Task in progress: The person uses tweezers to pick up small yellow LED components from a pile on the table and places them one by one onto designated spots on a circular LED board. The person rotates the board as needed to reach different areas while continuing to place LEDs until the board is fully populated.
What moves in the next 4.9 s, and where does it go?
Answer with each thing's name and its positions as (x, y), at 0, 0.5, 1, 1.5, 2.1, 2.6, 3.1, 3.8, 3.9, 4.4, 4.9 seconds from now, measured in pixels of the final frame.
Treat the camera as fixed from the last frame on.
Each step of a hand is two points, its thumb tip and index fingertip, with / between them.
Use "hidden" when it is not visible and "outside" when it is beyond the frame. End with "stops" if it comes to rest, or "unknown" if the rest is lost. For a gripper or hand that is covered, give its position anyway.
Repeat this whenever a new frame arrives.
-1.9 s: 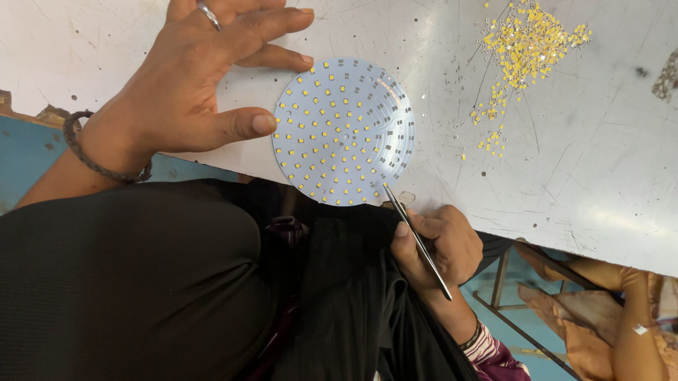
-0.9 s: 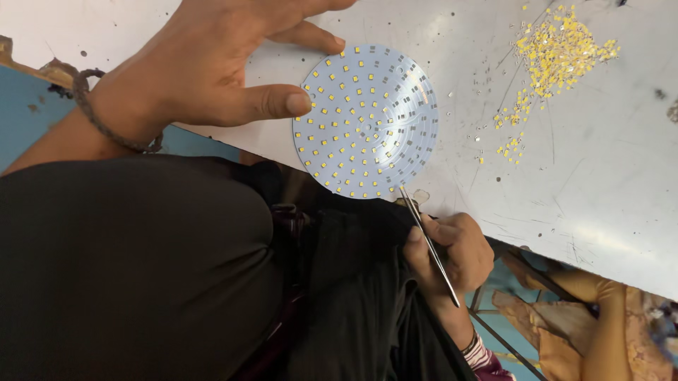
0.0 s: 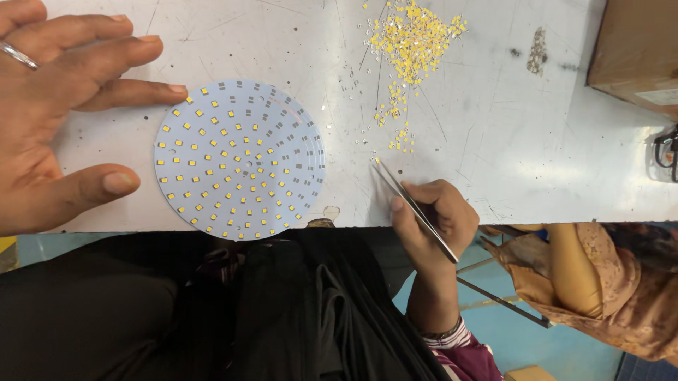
metal tweezers: (417, 213) (415, 217) (415, 216) (366, 244) (422, 199) (421, 200) (364, 232) (431, 208) (418, 209) (412, 189) (407, 190)
left hand: (140, 185)/(136, 41) (137, 191)/(138, 46) (144, 185)/(146, 45) (145, 178)/(137, 45) (140, 183)/(148, 48) (147, 180)/(155, 49) (134, 184)/(147, 44) (147, 186)/(150, 51) (145, 183)/(147, 49) (143, 185)/(152, 54) (142, 186)/(153, 57)
right hand: (398, 194)/(410, 194) (394, 200)/(409, 201) (396, 198)/(408, 198) (338, 231)/(356, 227) (400, 182)/(410, 179) (402, 186)/(411, 184) (331, 221)/(349, 214) (415, 179)/(426, 178) (399, 192)/(411, 191) (389, 176)/(400, 171) (381, 178)/(395, 169)

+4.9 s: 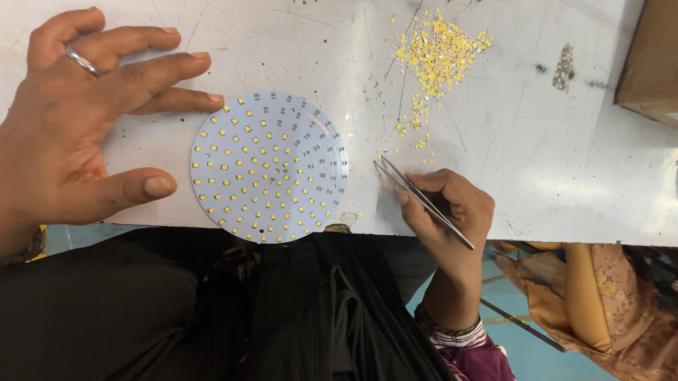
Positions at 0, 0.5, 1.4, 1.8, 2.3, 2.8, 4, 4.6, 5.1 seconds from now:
metal tweezers: (426, 203) (398, 229) (424, 237) (419, 235) (434, 225) (476, 184) (444, 222) (434, 224) (433, 223)
left hand: (179, 191)/(194, 69) (180, 183)/(198, 56) (184, 180)/(192, 48) (179, 182)/(183, 48) (173, 182)/(182, 61) (151, 191)/(169, 61) (166, 180)/(177, 49) (166, 184)/(187, 57) (169, 191)/(190, 59)
right hand: (401, 189)/(414, 181) (374, 222)/(382, 212) (397, 234)/(410, 221) (390, 235)/(404, 218) (409, 214)/(419, 211) (495, 192)/(479, 198) (414, 212)/(426, 207) (409, 213)/(422, 207) (407, 219)/(419, 208)

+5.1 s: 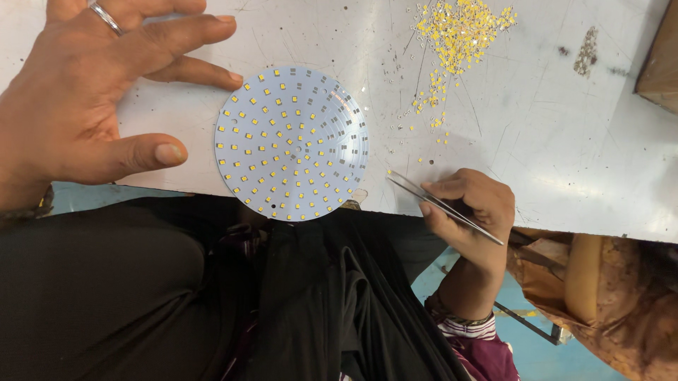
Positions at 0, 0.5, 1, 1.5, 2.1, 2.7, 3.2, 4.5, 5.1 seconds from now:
metal tweezers: (446, 208) (410, 217) (399, 210) (404, 215) (458, 181) (459, 179) (430, 206) (474, 199) (421, 193)
left hand: (189, 156)/(212, 22) (190, 154)/(219, 21) (187, 156)/(222, 22) (186, 160)/(223, 24) (185, 153)/(221, 23) (181, 156)/(215, 29) (196, 148)/(226, 25) stops
right hand: (420, 204)/(432, 193) (384, 211)/(398, 202) (373, 205)/(386, 193) (375, 206)/(389, 197) (436, 167)/(447, 162) (436, 161)/(446, 157) (402, 201)/(414, 191) (449, 188)/(462, 184) (391, 192)/(398, 178)

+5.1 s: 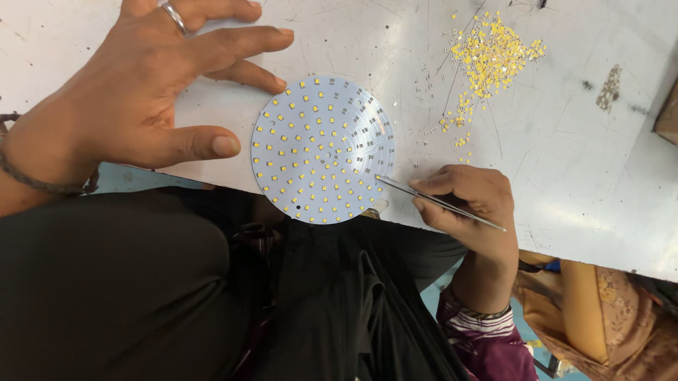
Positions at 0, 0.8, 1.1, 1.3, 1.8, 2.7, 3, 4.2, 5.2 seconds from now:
metal tweezers: (442, 203) (514, 209) (506, 205) (504, 206) (505, 206) (433, 196) (440, 213) (428, 214) (472, 230)
circular LED board: (323, 149) (323, 149) (323, 149) (323, 149) (323, 149) (323, 149) (323, 149) (293, 95) (316, 131)
left hand: (243, 149)/(279, 37) (245, 162)/(271, 42) (245, 164)/(273, 44) (244, 163)/(272, 43) (249, 148)/(279, 39) (234, 152)/(275, 28) (230, 152)/(264, 32) outside/(213, 31) (301, 93)/outside
right hand: (413, 200)/(421, 187) (494, 188)/(500, 189) (487, 188)/(496, 187) (483, 189)/(494, 187) (483, 187)/(489, 187) (406, 192)/(413, 182) (414, 200)/(422, 193) (433, 216)/(422, 219) (454, 208)/(464, 209)

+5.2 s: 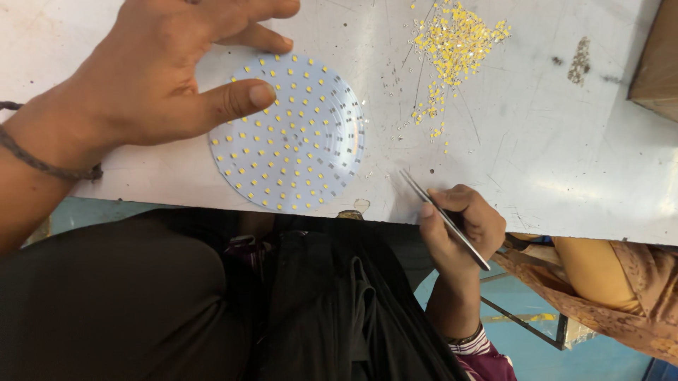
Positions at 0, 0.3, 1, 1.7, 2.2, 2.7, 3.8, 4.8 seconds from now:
metal tweezers: (446, 220) (494, 188) (475, 204) (479, 209) (380, 252) (399, 257) (472, 199) (389, 237)
left hand: (267, 101)/(270, 12) (272, 117)/(287, 22) (269, 124)/(280, 29) (266, 125)/(282, 29) (270, 130)/(288, 18) (265, 127)/(282, 15) (260, 132)/(277, 36) (270, 135)/(284, 36)
right hand: (427, 201)/(437, 201) (485, 166)/(489, 170) (458, 187)/(468, 187) (461, 188)/(468, 188) (357, 228)/(378, 231) (374, 231)/(390, 226) (457, 179)/(462, 178) (363, 220)/(381, 219)

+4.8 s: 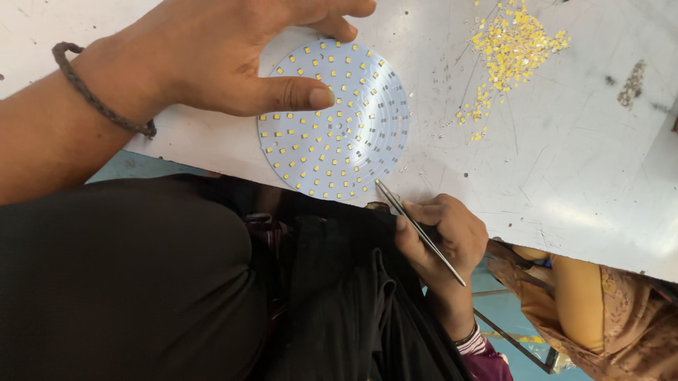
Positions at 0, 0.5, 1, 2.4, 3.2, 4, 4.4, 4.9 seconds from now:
metal tweezers: (421, 233) (490, 180) (481, 185) (460, 200) (458, 190) (456, 187) (420, 221) (408, 227)
right hand: (396, 212)/(415, 213) (478, 160)/(479, 161) (462, 165)/(468, 163) (440, 182)/(450, 178) (437, 172)/(450, 168) (434, 173)/(447, 167) (395, 209)/(411, 202) (384, 206)/(403, 205)

